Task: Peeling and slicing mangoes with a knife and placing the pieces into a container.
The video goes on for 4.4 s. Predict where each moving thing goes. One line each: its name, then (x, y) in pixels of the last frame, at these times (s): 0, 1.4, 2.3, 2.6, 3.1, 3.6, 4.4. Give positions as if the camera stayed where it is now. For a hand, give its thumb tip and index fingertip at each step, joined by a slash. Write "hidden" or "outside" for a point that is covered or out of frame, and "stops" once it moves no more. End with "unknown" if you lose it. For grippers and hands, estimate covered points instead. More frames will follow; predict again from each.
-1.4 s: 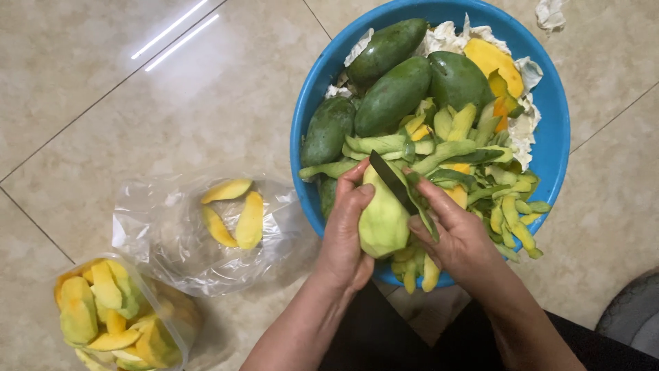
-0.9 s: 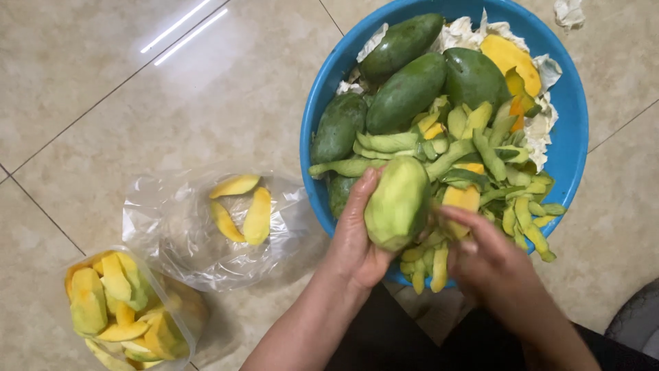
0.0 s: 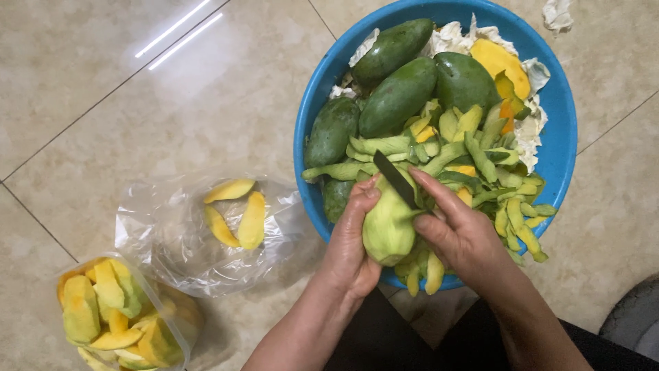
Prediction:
peeled mango: (389, 221) (392, 208) (390, 209) (381, 201) (396, 234) (421, 262) (396, 288)
dark-bladed knife: (402, 188) (418, 235) (430, 224) (433, 238) (433, 206) (452, 206) (445, 239)
left hand: (373, 197)/(385, 178) (377, 189)/(387, 163) (368, 185)/(384, 180) (360, 177)/(378, 173) (385, 204)/(395, 198) (400, 253)/(429, 230) (374, 268)/(411, 254)
right hand: (417, 222)/(414, 176) (418, 269)/(433, 201) (430, 265)/(445, 194) (435, 275)/(443, 203) (439, 241)/(440, 182) (470, 209)/(447, 225) (444, 223)/(416, 191)

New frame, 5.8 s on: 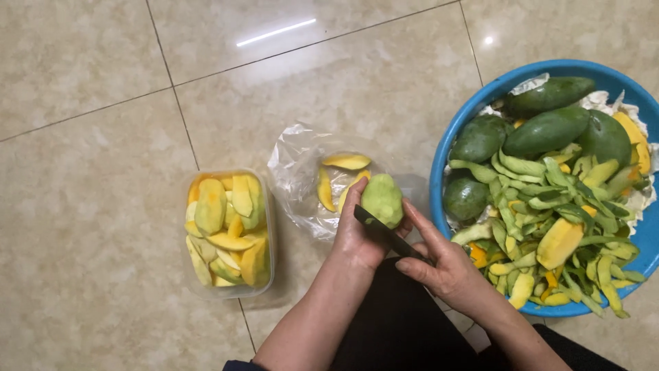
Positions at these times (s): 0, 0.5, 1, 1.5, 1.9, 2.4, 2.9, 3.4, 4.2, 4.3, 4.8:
peeled mango: (382, 202) (383, 200) (376, 208) (369, 222) (368, 228) (377, 227) (385, 241) (368, 243) (343, 251) (346, 249) (351, 246)
dark-bladed knife: (393, 240) (392, 233) (384, 234) (373, 238) (373, 232) (381, 223) (402, 244) (383, 231) (351, 231) (350, 223) (351, 203)
left hand: (363, 180)/(383, 185) (361, 180)/(380, 181) (354, 177)/(383, 172) (351, 193)/(377, 193) (349, 193)/(375, 191) (355, 196)/(385, 192) (373, 237)/(386, 202) (360, 241)/(369, 206) (333, 256)/(345, 228) (340, 257)/(349, 225) (346, 245)/(357, 218)
right hand: (399, 267)/(404, 207) (401, 258)/(404, 199) (391, 262)/(397, 199) (382, 266)/(384, 201) (383, 263)/(384, 200) (395, 260)/(394, 202) (416, 282)/(400, 206) (398, 268)/(379, 203) (360, 263)/(346, 210) (359, 257)/(348, 212) (362, 232)/(361, 209)

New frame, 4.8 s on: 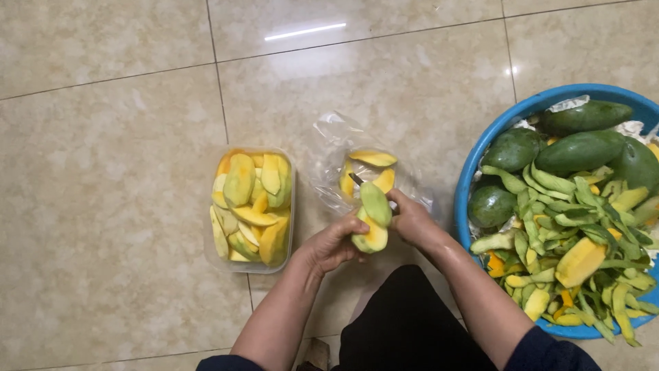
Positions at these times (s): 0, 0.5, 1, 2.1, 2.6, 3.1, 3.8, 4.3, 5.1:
peeled mango: (370, 231) (351, 210) (376, 186) (373, 206) (364, 207) (363, 209) (364, 223) (362, 198) (402, 192)
dark-bladed knife: (371, 194) (392, 198) (404, 246) (395, 219) (385, 215) (389, 211) (416, 215) (426, 208) (405, 223)
oval mango slice: (376, 204) (348, 139) stops
thin curved mango slice: hidden hidden hidden hidden hidden (374, 199) (372, 180) stops
left hand: (368, 228)/(378, 207) (334, 190)/(347, 179) (356, 169)/(371, 146) (353, 181)/(371, 168) (345, 184)/(364, 176) (344, 180)/(365, 179) (352, 198)/(369, 195) (340, 181)/(358, 157) (392, 168)/(399, 166)
right hand: (378, 224)/(378, 201) (404, 220)/(403, 185) (409, 271)/(419, 218) (388, 237)/(386, 190) (377, 232)/(374, 189) (387, 226)/(381, 188) (404, 197)/(399, 187) (432, 194)/(413, 179) (407, 253)/(421, 191)

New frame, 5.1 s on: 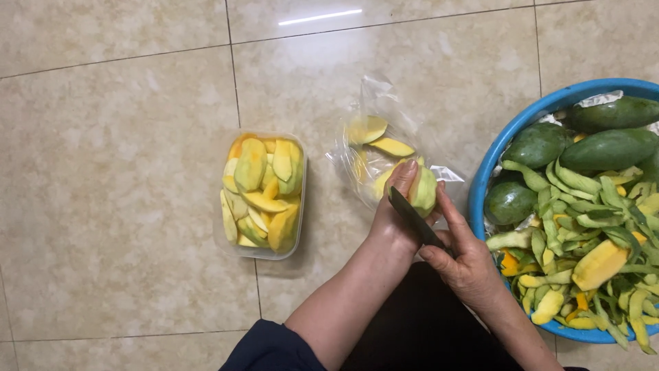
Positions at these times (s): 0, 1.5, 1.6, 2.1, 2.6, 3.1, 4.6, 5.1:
peeled mango: (418, 191) (425, 201) (423, 201) (415, 205) (418, 210) (418, 210) (436, 222) (440, 229)
dark-bladed knife: (419, 224) (435, 238) (432, 236) (416, 233) (416, 231) (417, 217) (459, 257) (445, 236)
left hand: (410, 164)/(417, 162) (420, 167)/(435, 171) (420, 167)/(432, 175) (408, 171)/(416, 164) (413, 174)/(415, 172) (404, 167)/(398, 155) (435, 232)/(433, 166) (442, 232)/(456, 176)
right hand: (419, 255)/(439, 191) (440, 265)/(441, 199) (436, 265)/(437, 197) (419, 257)/(430, 194) (412, 253)/(425, 186) (423, 240)/(435, 188) (431, 288)/(449, 206) (433, 269)/(453, 198)

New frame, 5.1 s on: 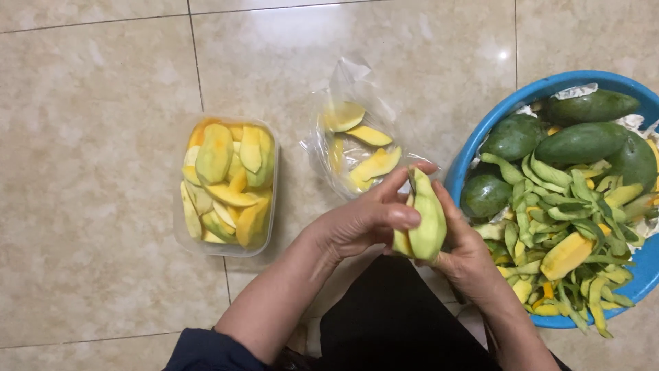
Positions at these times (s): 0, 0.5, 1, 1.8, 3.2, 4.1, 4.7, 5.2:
peeled mango: (420, 216) (399, 217) (400, 230) (353, 229) (342, 168) (361, 197) (364, 203) (365, 210)
dark-bladed knife: (423, 223) (411, 202) (396, 200) (397, 219) (380, 237) (374, 207) (376, 200) (385, 214)
large mango cheek slice: hidden hidden (396, 227) (360, 214) hidden (337, 143) stops
left hand: (424, 218)/(436, 162) (398, 202)/(417, 172) (399, 221)/(414, 201) (348, 210)/(381, 217) (326, 137)/(344, 117) (350, 159)/(367, 155) (355, 164)/(379, 156) (359, 228)/(370, 182)
right hand: (411, 256)/(431, 185) (402, 248)/(418, 176) (393, 255)/(402, 183) (397, 251)/(388, 195) (389, 266)/(401, 202) (374, 234)/(381, 178) (380, 228)/(385, 174) (390, 242)/(386, 182)

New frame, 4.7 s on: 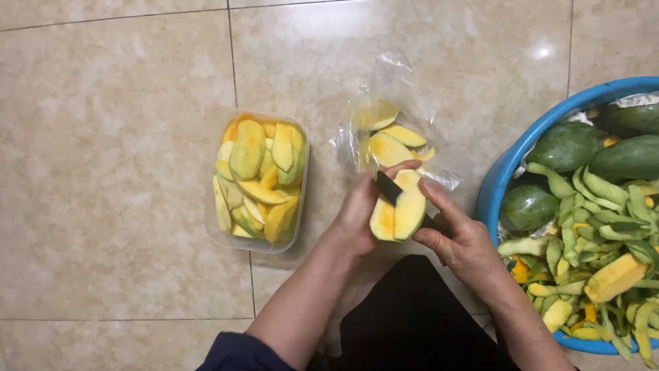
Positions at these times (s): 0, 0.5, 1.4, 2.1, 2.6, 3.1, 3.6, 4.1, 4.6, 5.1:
peeled mango: (396, 207) (398, 214) (398, 219) (376, 222) (371, 186) (371, 165) (372, 166) (375, 185) (388, 196) (385, 207)
dark-bladed knife: (410, 205) (418, 220) (406, 196) (416, 178) (413, 195) (400, 228) (393, 226) (393, 194) (422, 164) (450, 198)
green-edged mango wedge: hidden (411, 213) (417, 214) (414, 208) (402, 146) stops
narrow mango sliver: hidden hidden hidden hidden hidden hidden hidden (385, 182) (399, 158) hidden
left hand: (391, 167)/(415, 160) (391, 233)/(403, 186) (396, 227)/(412, 204) (372, 226)/(401, 194) (362, 182)/(368, 160) (358, 158)/(366, 152) (357, 164)/(364, 159) (371, 164)/(370, 173) (381, 182)/(385, 178) (382, 208)/(380, 191)
right hand: (412, 235)/(422, 179) (421, 249)/(421, 187) (412, 232)/(417, 172) (430, 223)/(418, 188) (388, 211)/(410, 169) (404, 254)/(420, 196) (398, 254)/(409, 199) (391, 216)/(398, 168) (425, 167)/(419, 147) (429, 203)/(448, 163)

